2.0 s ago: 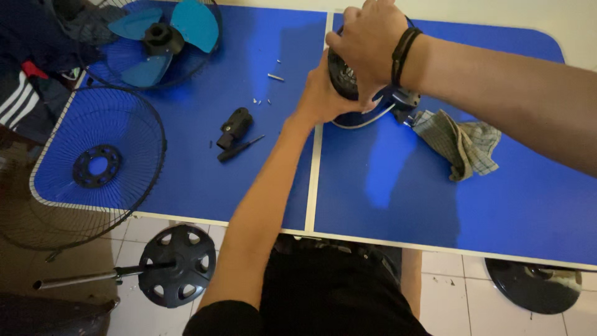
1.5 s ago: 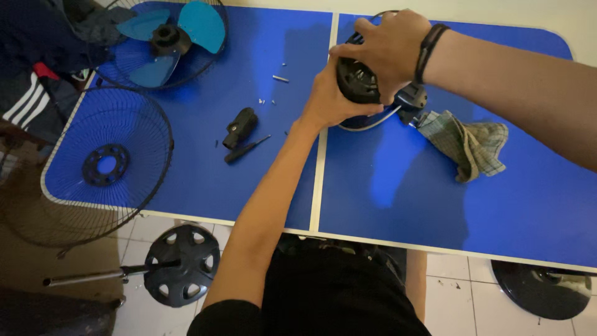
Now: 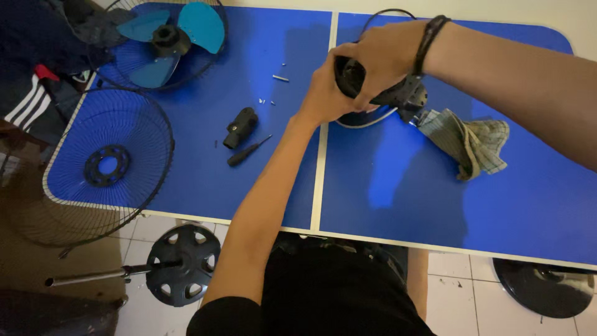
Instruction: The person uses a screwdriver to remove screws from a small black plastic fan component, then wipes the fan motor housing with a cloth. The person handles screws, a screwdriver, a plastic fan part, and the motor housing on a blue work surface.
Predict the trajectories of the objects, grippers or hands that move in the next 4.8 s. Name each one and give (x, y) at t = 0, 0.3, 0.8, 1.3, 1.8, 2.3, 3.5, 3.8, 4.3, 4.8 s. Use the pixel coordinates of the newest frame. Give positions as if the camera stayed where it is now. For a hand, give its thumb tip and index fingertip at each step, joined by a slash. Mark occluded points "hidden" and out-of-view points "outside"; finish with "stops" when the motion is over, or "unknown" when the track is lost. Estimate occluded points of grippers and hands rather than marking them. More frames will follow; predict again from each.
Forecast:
round black plastic motor cover: (354, 77) (356, 65) (374, 0) (288, 22) (242, 30) outside outside stops
fan motor in black housing with cord: (366, 101) (365, 96) (365, 85) (356, 90) (356, 90) (356, 90) (356, 90) (380, 84) (385, 83) (386, 73)
left hand: (377, 103)/(350, 46) (378, 103)/(350, 47) (374, 96)/(337, 36) (260, 44)/(273, 32) (235, 37)/(234, 36) (251, 14)/(237, 7) (315, 51)/(309, 40) (398, 86)/(381, 45) (406, 62)/(395, 49) (400, 40)/(391, 34)
right hand: (370, 109)/(341, 60) (366, 102)/(355, 45) (361, 56)/outside (296, 67)/outside (273, 73)/outside (303, 71)/(298, 34) (317, 38)/(316, 6) (388, 17)/(380, 25) (413, 40)/(405, 34) (404, 70)/(409, 29)

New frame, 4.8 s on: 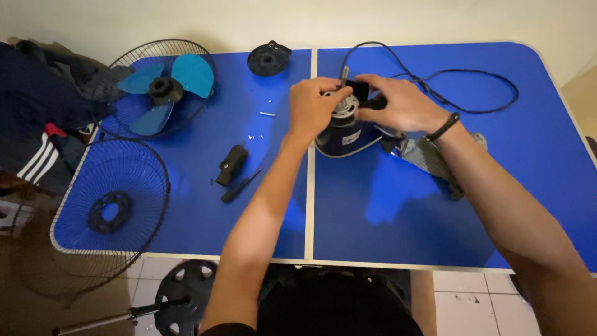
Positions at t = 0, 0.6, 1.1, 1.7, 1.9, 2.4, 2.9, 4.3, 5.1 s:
fan motor in black housing with cord: (345, 117) (334, 109) (332, 111) (330, 109) stops
checked cloth: (440, 162) (440, 162) (440, 162) (440, 162) (430, 163) (407, 118) (355, 113) (350, 133) (352, 113)
left hand: (349, 90)/(342, 84) (339, 79)/(332, 76) (338, 83)/(332, 78) (334, 82)/(325, 78) (333, 82)/(324, 78) (329, 82)/(317, 82) (320, 77)/(308, 77) (320, 78)/(311, 84) (323, 76)/(318, 81)
right hand: (357, 116)/(358, 78) (337, 129)/(367, 91) (337, 124)/(360, 88) (391, 142)/(393, 122) (417, 174)/(415, 142) (394, 98)/(399, 86) (330, 84)/(329, 67) (340, 108)/(333, 100) (329, 85)/(325, 76)

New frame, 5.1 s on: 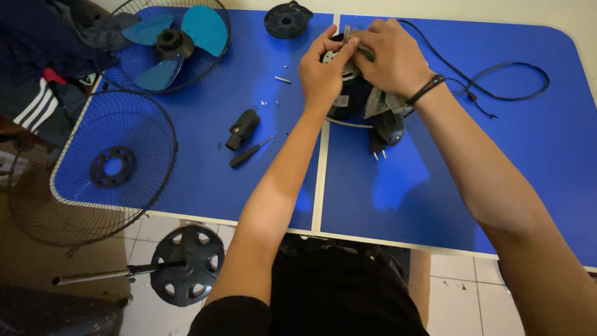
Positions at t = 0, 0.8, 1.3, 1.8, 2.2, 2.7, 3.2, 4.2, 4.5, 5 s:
fan motor in black housing with cord: (349, 86) (356, 86) (354, 91) (351, 92) (357, 85) (357, 79) (356, 87) (363, 84) (358, 85) (355, 91)
checked cloth: (381, 89) (420, 79) (405, 97) (400, 88) (422, 48) (427, 87) (426, 107) (416, 66) (416, 74) (431, 66)
left hand: (353, 46)/(345, 52) (360, 57)/(352, 65) (360, 49)/(356, 53) (360, 50)/(352, 55) (359, 52)/(350, 56) (361, 50)/(349, 54) (366, 50)/(356, 47) (360, 47)/(351, 39) (356, 43)/(353, 33) (373, 48)/(367, 41)
right hand: (358, 57)/(355, 46) (404, 44)/(401, 48) (364, 62)/(369, 55) (362, 97)/(363, 86) (426, 11)/(425, 12) (409, 49)/(408, 61) (384, 73)/(407, 96) (360, 59)/(359, 50) (371, 67)/(370, 59) (387, 77)/(378, 54)

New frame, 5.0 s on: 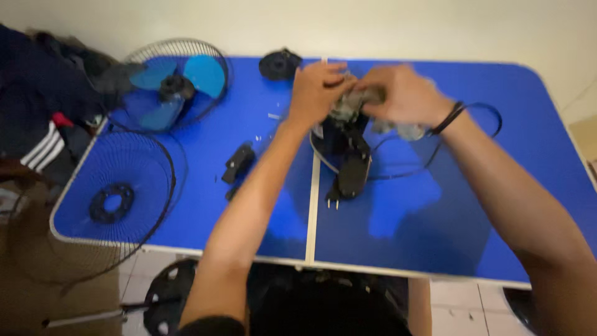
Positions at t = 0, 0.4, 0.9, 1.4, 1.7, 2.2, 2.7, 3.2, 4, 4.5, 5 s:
checked cloth: (382, 110) (423, 132) (419, 116) (408, 99) (406, 105) (396, 125) (401, 125) (389, 91) (386, 125) (384, 132) (399, 111)
left hand: (354, 86)/(349, 80) (357, 79)/(356, 76) (358, 79)/(348, 83) (351, 74)/(354, 81) (355, 73)/(353, 84) (354, 75)/(351, 86) (351, 78)/(350, 87) (352, 83)/(351, 89) (360, 83)/(352, 83) (356, 84)/(349, 90) (353, 84)/(350, 89)
right hand: (368, 111)/(359, 91) (391, 115)/(388, 105) (387, 96)/(386, 75) (342, 104)/(345, 97) (344, 105)/(350, 99) (361, 106)/(370, 97) (367, 111)/(366, 97) (379, 82)/(367, 68) (357, 111)/(363, 103) (355, 122)/(365, 115) (367, 92)/(365, 83)

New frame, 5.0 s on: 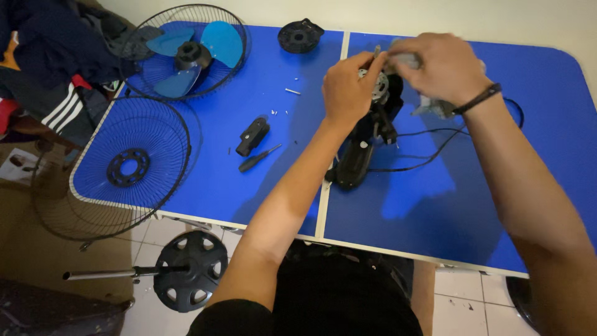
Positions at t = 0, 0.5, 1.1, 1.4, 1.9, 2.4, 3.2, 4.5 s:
fan motor in black housing with cord: (377, 97) (379, 100) (378, 99) (377, 102) (372, 102) (371, 109) (376, 104) (378, 102)
checked cloth: (429, 89) (407, 76) (431, 78) (446, 81) (440, 93) (433, 83) (417, 87) (405, 72)
left hand: (383, 56)/(378, 62) (383, 57)/(378, 58) (379, 55)/(372, 62) (376, 54)/(370, 63) (370, 53)/(365, 64) (370, 54)/(365, 66) (370, 55)/(367, 64) (369, 54)/(370, 57)
right hand: (396, 66)/(395, 56) (395, 81)/(391, 57) (386, 71)/(387, 62) (386, 77)/(398, 74) (377, 98)/(393, 94) (381, 106)/(384, 100) (392, 72)/(402, 64) (383, 70)/(388, 59)

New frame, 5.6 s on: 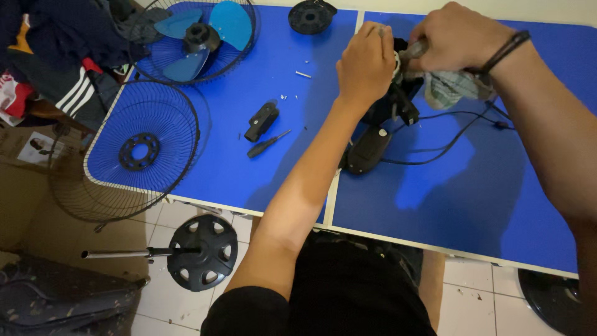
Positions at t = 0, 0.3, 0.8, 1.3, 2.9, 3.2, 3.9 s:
fan motor in black housing with cord: (392, 84) (395, 84) (395, 83) (395, 83) (394, 72) (393, 73) (389, 75)
checked cloth: (448, 82) (427, 58) (432, 71) (455, 84) hidden (440, 25) (462, 49)
left hand: (387, 30)/(388, 35) (390, 32)/(388, 34) (388, 32)/(387, 32) (389, 31)/(386, 30) (422, 18)/(381, 24) (417, 24)/(371, 29) (409, 15)/(393, 24)
right hand: (415, 68)/(418, 48) (400, 41)/(405, 34) (405, 54)/(411, 45) (422, 61)/(427, 50) unknown

